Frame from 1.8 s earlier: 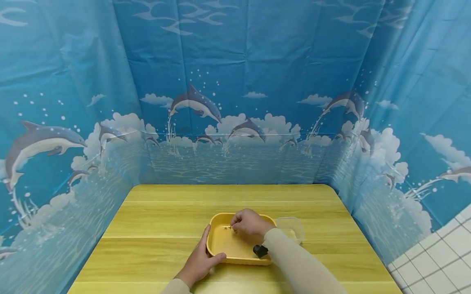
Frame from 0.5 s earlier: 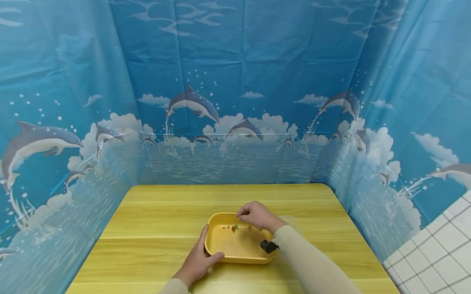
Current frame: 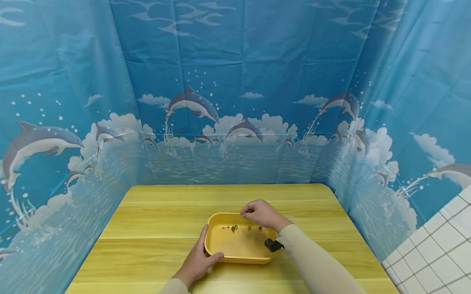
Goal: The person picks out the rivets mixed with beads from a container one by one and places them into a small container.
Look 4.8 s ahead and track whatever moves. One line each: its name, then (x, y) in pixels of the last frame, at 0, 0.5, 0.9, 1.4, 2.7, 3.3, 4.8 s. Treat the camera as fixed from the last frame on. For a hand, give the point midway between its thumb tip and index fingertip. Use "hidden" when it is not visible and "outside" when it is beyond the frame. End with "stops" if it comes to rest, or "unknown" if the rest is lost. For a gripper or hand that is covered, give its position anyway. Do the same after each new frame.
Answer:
small metal rivet: (242, 216) (248, 213) (253, 213) (260, 212) (274, 215) (282, 216) (285, 217)
right hand: (249, 215) (255, 213) (260, 212) (267, 211) (282, 214) (289, 216) (293, 218)

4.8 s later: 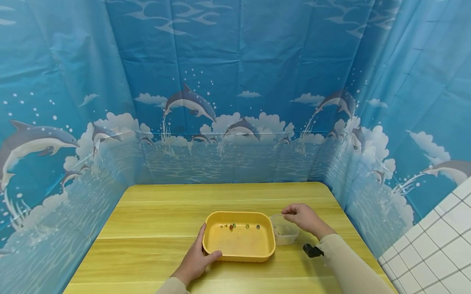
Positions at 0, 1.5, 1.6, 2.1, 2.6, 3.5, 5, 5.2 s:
right hand: (290, 216) (266, 212) (264, 212) (256, 213) (250, 214) (241, 217) (230, 224) (229, 224)

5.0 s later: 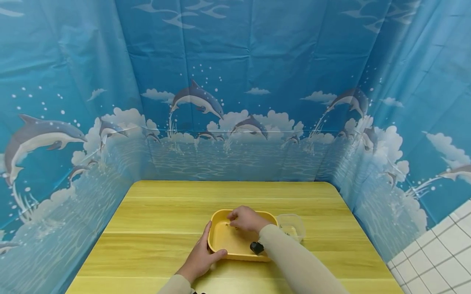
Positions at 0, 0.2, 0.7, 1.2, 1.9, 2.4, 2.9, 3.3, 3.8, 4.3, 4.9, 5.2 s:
right hand: (236, 222) (234, 223) (231, 226) (232, 227) (234, 228) (234, 229) (234, 231) stops

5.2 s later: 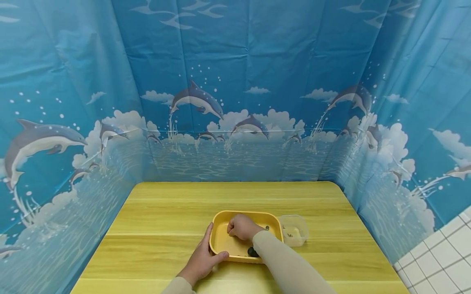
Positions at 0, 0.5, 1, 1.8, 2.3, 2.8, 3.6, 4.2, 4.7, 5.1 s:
small metal rivet: hidden hidden hidden hidden hidden hidden (233, 225) (235, 222) (238, 219) (241, 215)
right hand: (237, 234) (236, 234) (236, 234) (236, 232) (239, 228) (240, 226) (241, 225) (243, 221) (245, 219) (248, 216)

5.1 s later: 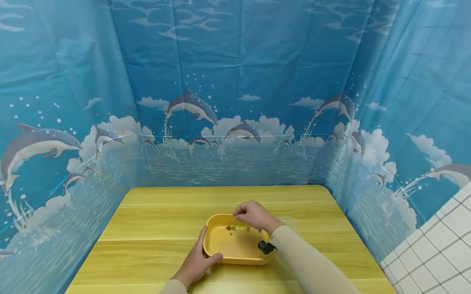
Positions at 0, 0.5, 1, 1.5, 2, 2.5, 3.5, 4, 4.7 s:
small metal rivet: (235, 217) (240, 214) (247, 211) (253, 210) (260, 209) (267, 208) (278, 210) (281, 210) (284, 213)
right hand: (241, 217) (247, 213) (254, 210) (260, 209) (267, 209) (274, 208) (285, 211) (288, 211) (291, 213)

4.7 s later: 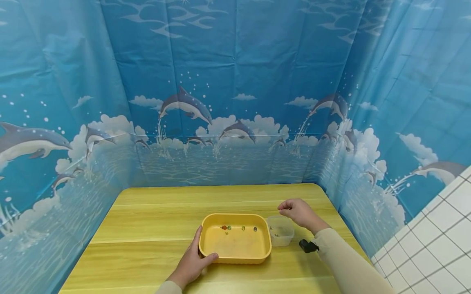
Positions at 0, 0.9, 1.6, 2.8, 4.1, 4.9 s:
right hand: (286, 212) (289, 212) (288, 212) (254, 210) (239, 218) (235, 222)

